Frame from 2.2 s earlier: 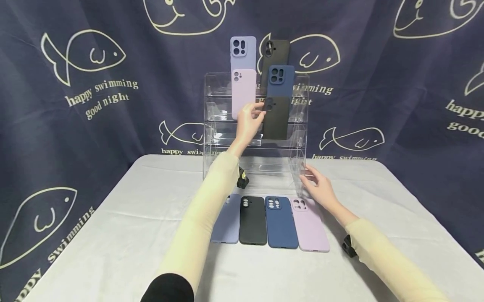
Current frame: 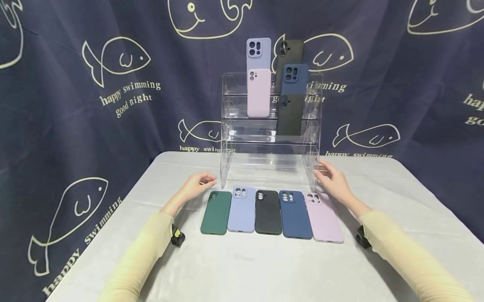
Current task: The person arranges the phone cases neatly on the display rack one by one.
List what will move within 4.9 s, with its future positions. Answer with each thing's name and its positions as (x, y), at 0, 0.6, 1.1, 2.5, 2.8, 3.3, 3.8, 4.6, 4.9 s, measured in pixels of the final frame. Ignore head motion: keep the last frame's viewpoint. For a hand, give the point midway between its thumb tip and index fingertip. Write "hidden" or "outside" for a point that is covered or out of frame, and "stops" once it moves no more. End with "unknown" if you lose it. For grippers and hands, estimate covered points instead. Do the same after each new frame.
dark green phone case: (216, 212) (216, 212) (217, 214) (218, 206) (218, 204) (221, 191) (226, 176) (236, 150) (240, 139)
left hand: (219, 182) (218, 194) (218, 196) (220, 184) (219, 180) (216, 169) (221, 155) (232, 128) (235, 117)

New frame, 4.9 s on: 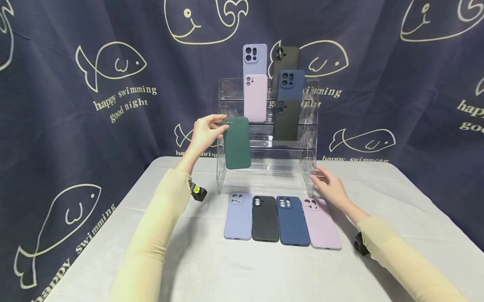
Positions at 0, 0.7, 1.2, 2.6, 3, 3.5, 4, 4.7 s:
dark green phone case: (237, 143) (247, 121) (250, 113) (253, 120) stops
left hand: (231, 121) (239, 99) (243, 94) (237, 127) (237, 142) (234, 169) (235, 183) (237, 196)

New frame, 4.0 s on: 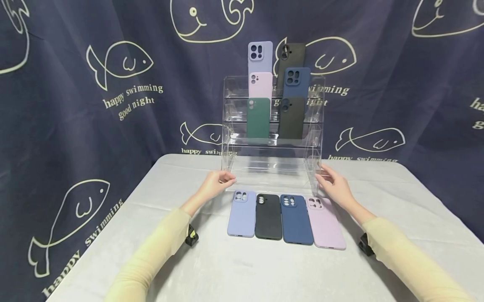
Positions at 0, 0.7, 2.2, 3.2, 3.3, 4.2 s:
lavender-blue phone case: (242, 213) (242, 213) (242, 221) (241, 208) (240, 207) (249, 180)
left hand: (239, 181) (241, 193) (241, 202) (241, 185) (242, 184) (246, 157)

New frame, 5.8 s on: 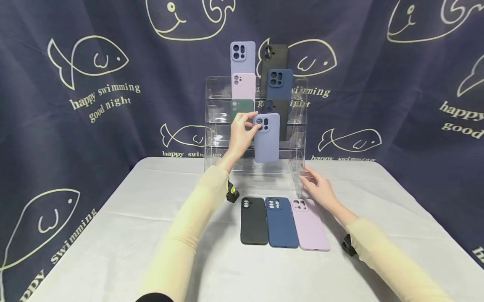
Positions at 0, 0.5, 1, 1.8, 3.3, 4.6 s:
left hand: (263, 119) (269, 127) (259, 139) (251, 175) (251, 205) (248, 199)

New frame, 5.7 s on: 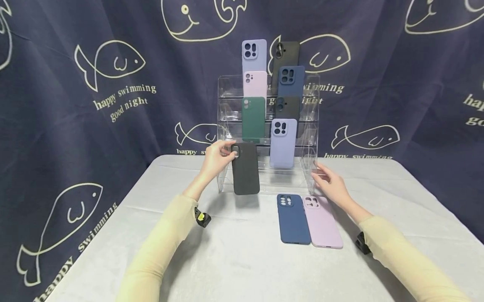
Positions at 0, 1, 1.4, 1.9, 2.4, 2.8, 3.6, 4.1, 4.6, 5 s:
black phone case: (245, 169) (249, 139) (253, 146) (247, 144) stops
left hand: (239, 147) (243, 121) (246, 126) (244, 132) (256, 150) (265, 166) (284, 188) (287, 197) (287, 205) (287, 208)

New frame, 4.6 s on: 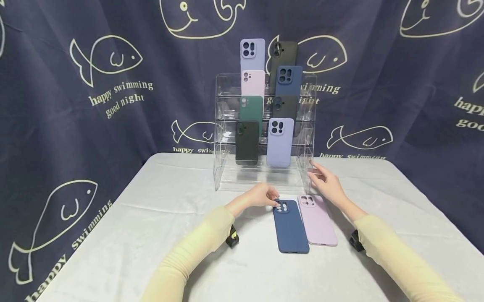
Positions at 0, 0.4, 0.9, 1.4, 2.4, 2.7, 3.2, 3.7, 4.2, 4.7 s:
navy blue phone case: (290, 226) (290, 226) (286, 225) (283, 221) (277, 198) (278, 186) (269, 166) (247, 157) (242, 165) (242, 165)
left hand: (283, 203) (284, 206) (281, 205) (281, 198) (275, 174) (275, 163) (263, 146) (242, 139) (239, 145) (236, 146)

